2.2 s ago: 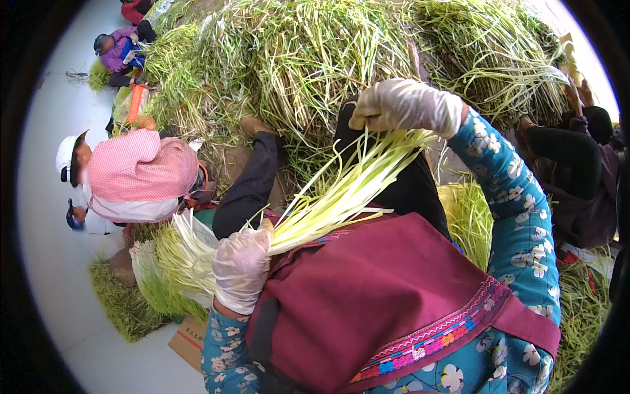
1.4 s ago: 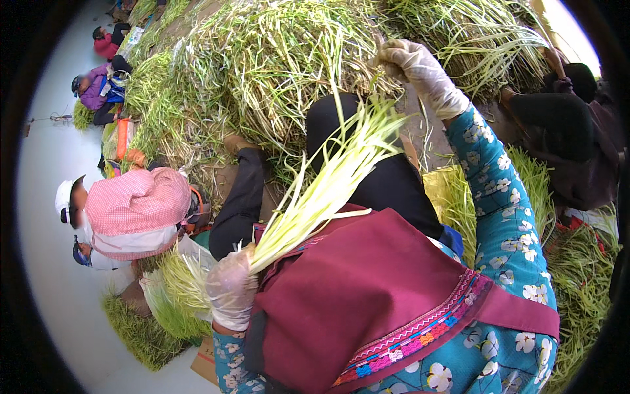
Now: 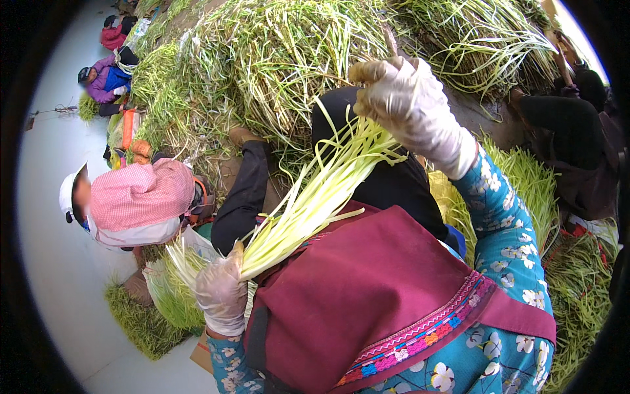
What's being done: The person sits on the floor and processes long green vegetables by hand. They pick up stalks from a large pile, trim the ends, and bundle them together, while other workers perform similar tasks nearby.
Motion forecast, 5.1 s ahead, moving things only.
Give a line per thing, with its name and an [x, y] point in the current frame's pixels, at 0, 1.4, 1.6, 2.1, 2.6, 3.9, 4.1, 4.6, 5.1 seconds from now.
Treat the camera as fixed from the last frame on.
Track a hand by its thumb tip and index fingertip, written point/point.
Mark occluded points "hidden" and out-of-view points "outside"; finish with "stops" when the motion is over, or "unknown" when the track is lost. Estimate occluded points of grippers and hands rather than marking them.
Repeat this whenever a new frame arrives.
bunch of pale yellow-green chive stalks: [311, 204] [316, 206] [319, 202] [323, 196] [298, 151] [300, 164] [301, 164] [304, 163] [303, 169]
left hand: [239, 263]/[238, 244] [235, 261]/[237, 242] [244, 265]/[246, 248] [244, 260]/[245, 245] [278, 248]/[285, 220] [278, 261]/[287, 231] [282, 261]/[289, 230] [282, 254]/[290, 225] [285, 264]/[291, 225]
right hand: [364, 107]/[371, 104] [391, 136]/[401, 138] [393, 124]/[405, 124] [426, 138]/[415, 124] [477, 69]/[464, 70] [366, 123]/[374, 105] [379, 113]/[381, 105] [434, 117]/[432, 104] [364, 166]/[348, 142]

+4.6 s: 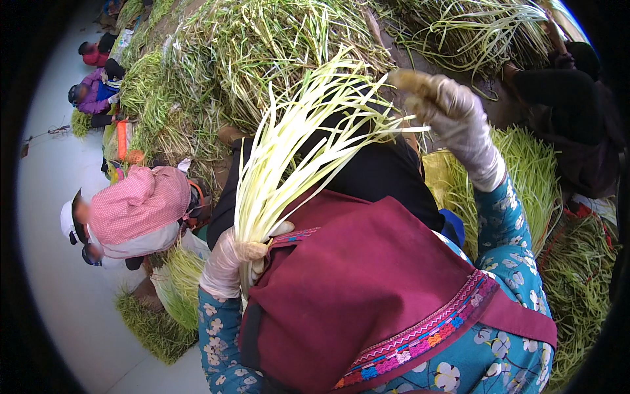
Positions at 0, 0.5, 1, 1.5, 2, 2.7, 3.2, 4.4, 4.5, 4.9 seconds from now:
bunch of pale yellow-green chive stalks: [282, 161] [280, 167] [282, 163] [282, 161] [262, 161] [265, 160] [263, 162] [280, 159] stops
left hand: [266, 250]/[276, 221] [270, 260]/[278, 221] [267, 250]/[278, 216] [267, 253]/[273, 215] [241, 248]/[250, 221] [237, 242]/[257, 222] [236, 241]/[256, 222] [254, 231]/[270, 217] stops
right hand: [408, 102]/[405, 89] [340, 159]/[320, 138] [346, 174]/[344, 172] [399, 84]/[398, 82] [418, 83]/[416, 68] [358, 100]/[352, 85] [347, 120]/[341, 104] [397, 63]/[389, 51] [394, 75]/[394, 76] [355, 135]/[351, 124]

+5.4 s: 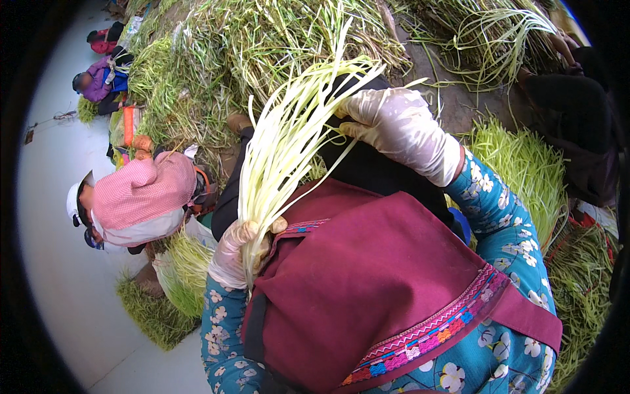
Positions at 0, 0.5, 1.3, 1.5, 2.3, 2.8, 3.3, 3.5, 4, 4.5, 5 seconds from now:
bunch of pale yellow-green chive stalks: [282, 148] [280, 150] [289, 162] [285, 160] [265, 173] [278, 171] [289, 167] [295, 168] [285, 167] [283, 171] [286, 174]
left hand: [254, 223]/[274, 207] [253, 231]/[275, 211] [274, 247]/[282, 217] [267, 252]/[279, 217] [241, 275]/[238, 246] [263, 263]/[258, 242] stops
right hand: [345, 131]/[342, 112] [340, 132]/[341, 126] [392, 68]/[384, 69] [442, 15]/[433, 5] [379, 145]/[362, 132] [378, 141]/[366, 129] [399, 104]/[405, 105] [419, 91]/[415, 88] [407, 121]/[393, 97] [400, 125]/[387, 104] [410, 102]/[415, 98]

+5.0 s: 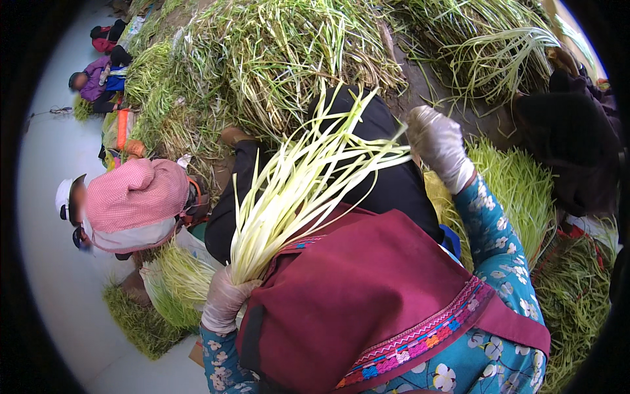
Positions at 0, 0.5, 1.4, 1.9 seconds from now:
right hand: [408, 125]/[414, 121] [357, 116]/[350, 102] [373, 122]/[386, 127] [355, 140]/[352, 134]

